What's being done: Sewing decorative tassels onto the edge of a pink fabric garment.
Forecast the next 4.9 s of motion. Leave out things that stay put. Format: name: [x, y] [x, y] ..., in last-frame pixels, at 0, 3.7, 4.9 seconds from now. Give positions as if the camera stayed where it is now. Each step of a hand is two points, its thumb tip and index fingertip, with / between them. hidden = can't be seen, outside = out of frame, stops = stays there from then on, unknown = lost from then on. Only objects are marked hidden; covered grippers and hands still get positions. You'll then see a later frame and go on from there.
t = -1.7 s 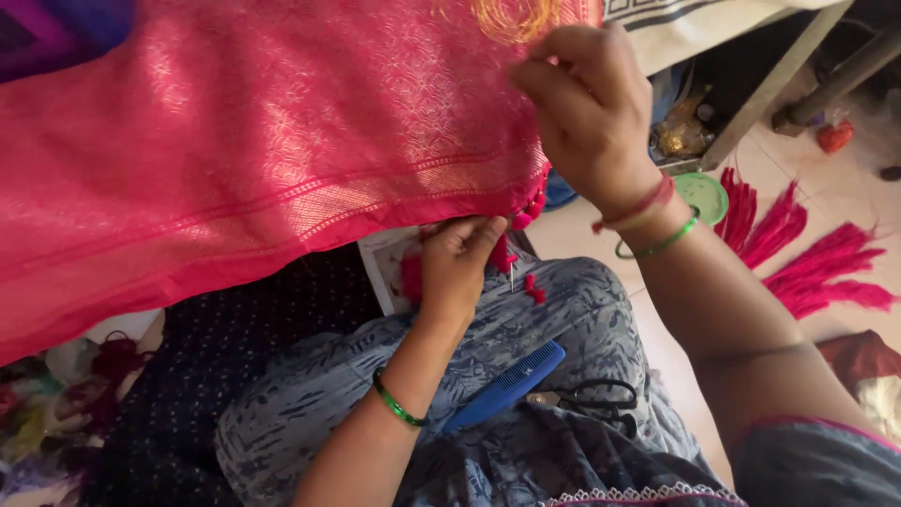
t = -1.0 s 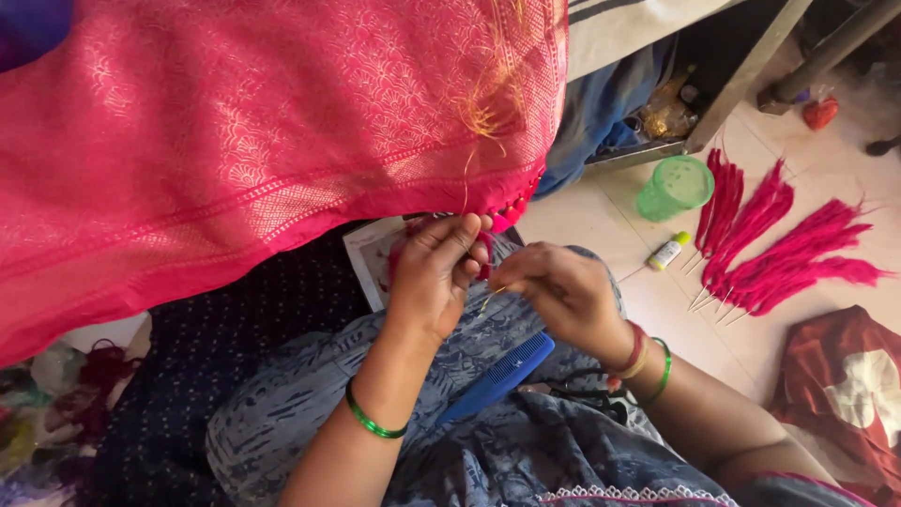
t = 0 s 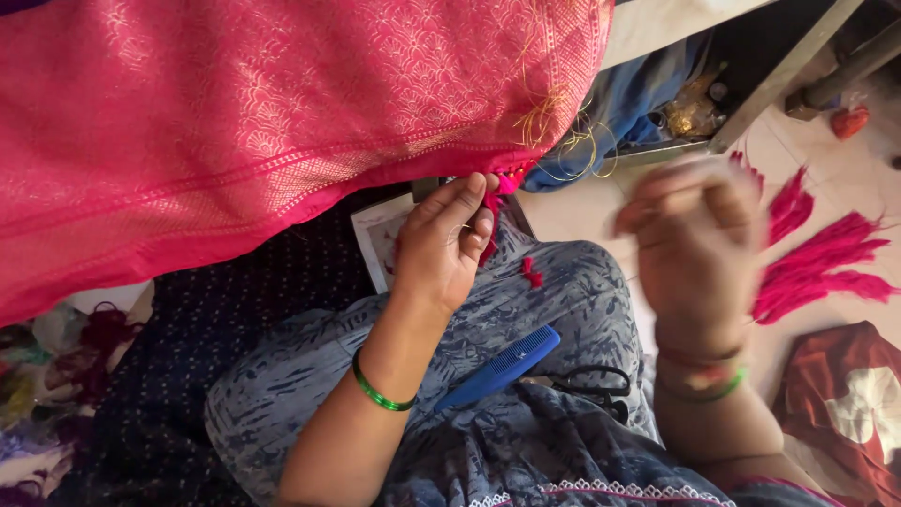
pink fabric with gold pattern: [317, 120] [237, 140] [237, 140]
gold thread: [556, 141] hidden [477, 276]
pink tassel bundle with needle: [489, 232] [454, 227] [454, 227]
left hand: [473, 181]/[485, 177] outside [355, 219]/[440, 179]
right hand: [665, 203]/[665, 194] [758, 22]/[774, 39] [502, 277]/[498, 270]

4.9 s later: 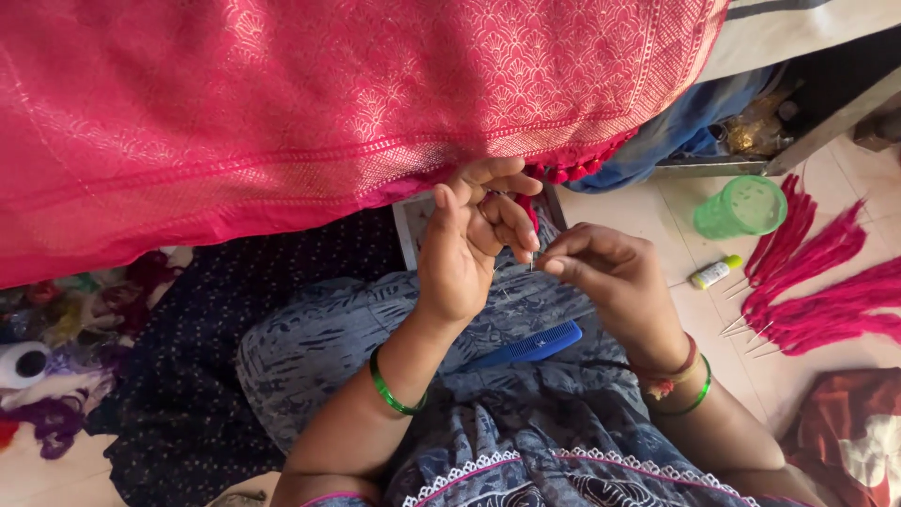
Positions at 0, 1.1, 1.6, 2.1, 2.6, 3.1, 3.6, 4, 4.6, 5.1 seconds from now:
pink fabric with gold pattern: [338, 99] [338, 99] [338, 99] [338, 99] [338, 99] [353, 82] [349, 89] [334, 89] [315, 87] [324, 82]
gold thread: [532, 262] [542, 262] [546, 264] [523, 265] [551, 224] [563, 208] [566, 185] [545, 192] hidden hidden
pink tassel bundle with needle: [528, 211] [528, 211] [528, 211] [528, 211] [528, 211] [539, 215] [546, 223] [531, 224] [509, 230] [502, 216]
left hand: [432, 189]/[513, 163] [426, 183]/[507, 167] [434, 194]/[510, 174] [474, 218]/[504, 200] [520, 226]/[515, 208] [543, 172]/[540, 170] [546, 207]/[552, 208] [532, 206]/[536, 209] [512, 204]/[512, 192] [518, 214]/[520, 209]
right hand: [552, 267]/[548, 260] [558, 272]/[556, 269] [582, 293]/[574, 275] [551, 272]/[547, 261] [587, 224]/[585, 215] [593, 212]/[598, 202] [588, 165]/[592, 155] [560, 172]/[549, 164] [515, 175]/[502, 162] [531, 221]/[530, 202]

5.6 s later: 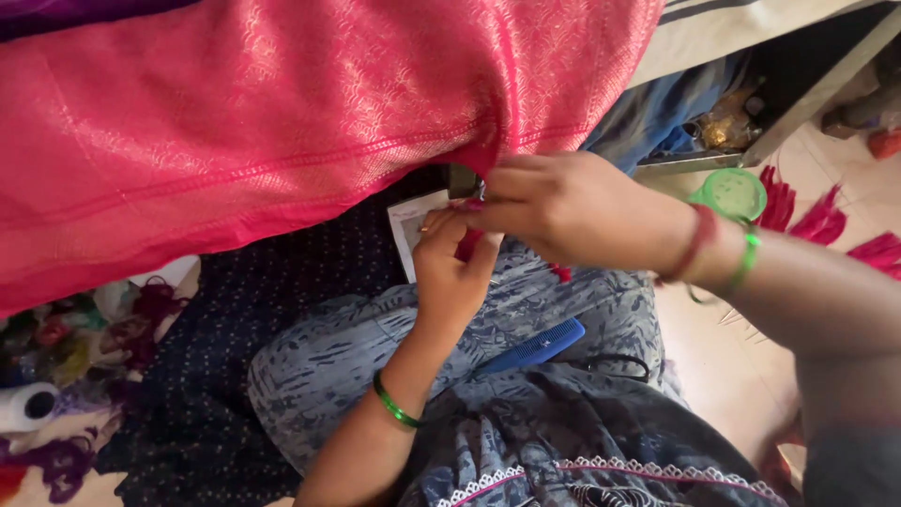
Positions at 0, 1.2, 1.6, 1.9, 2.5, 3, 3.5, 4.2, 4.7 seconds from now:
pink fabric with gold pattern: [324, 113] [323, 101] [364, 79] [371, 83] [365, 94] [379, 84] [369, 80] [380, 73] [396, 75]
gold thread: hidden hidden [534, 206] [537, 202] [520, 204] [545, 211] [511, 198] [534, 207] [544, 211]
pink tassel bundle with needle: [470, 239] hidden [534, 203] [546, 211] [547, 219] [562, 220] [559, 220] [576, 218] [588, 209]
left hand: [496, 227]/[487, 214] [500, 221]/[494, 209] [529, 212]/[527, 206] [543, 232]/[529, 228] [507, 205]/[496, 201] [540, 220]/[535, 214] [520, 226]/[515, 223] [526, 219]/[525, 220] [535, 223]/[530, 222]
right hand: [521, 235]/[490, 222] [493, 198]/[485, 194] [549, 202]/[549, 198] [549, 201]/[545, 200] [538, 209]/[540, 210] [557, 214]/[560, 205] [544, 209]/[536, 183] [556, 219]/[552, 203] [563, 208]/[567, 198]

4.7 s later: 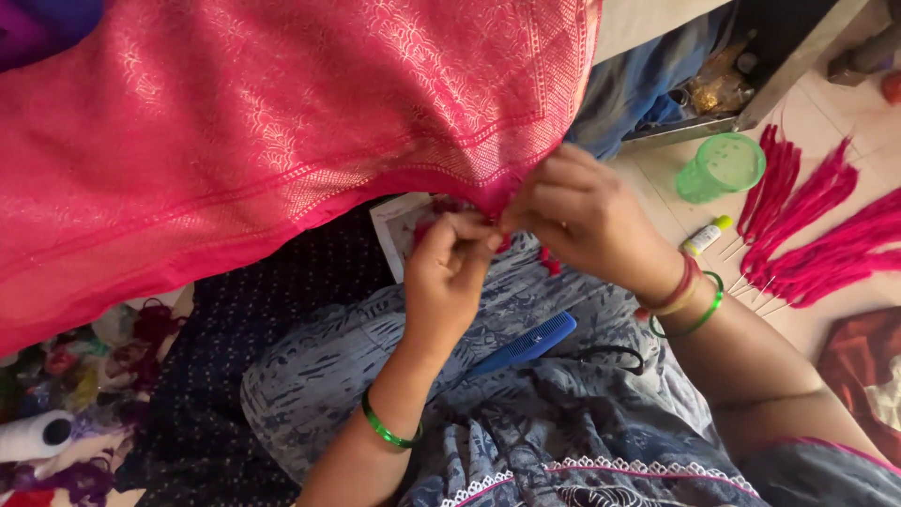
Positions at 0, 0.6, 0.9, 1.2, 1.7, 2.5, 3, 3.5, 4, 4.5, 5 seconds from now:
gold thread: [498, 227] [528, 207] [508, 222] [495, 222] [486, 218] [499, 218] [511, 216] [523, 213] [494, 226] [481, 221] hidden
black-handled scissors: [604, 359] [604, 359] [604, 359] [604, 359] [604, 359] [604, 359] [604, 359] [604, 359] [604, 359] [564, 379] [644, 393]
left hand: [494, 239]/[490, 238] [498, 248]/[505, 236] [485, 222]/[491, 199] [465, 237]/[472, 219] [464, 203]/[455, 212] [487, 223]/[482, 222] [504, 229]/[496, 227] [486, 211]/[477, 221] [461, 215]/[455, 223] [481, 244]/[477, 239] [485, 201]/[479, 206]
right hand: [514, 223]/[514, 214] [518, 233]/[519, 220] [518, 235]/[521, 223] [513, 230]/[515, 218] [534, 229]/[499, 223] [509, 220]/[502, 188] [515, 223]/[510, 206] [556, 210]/[560, 207] [533, 220]/[538, 223] [561, 377]/[555, 365] [709, 417]/[674, 398]

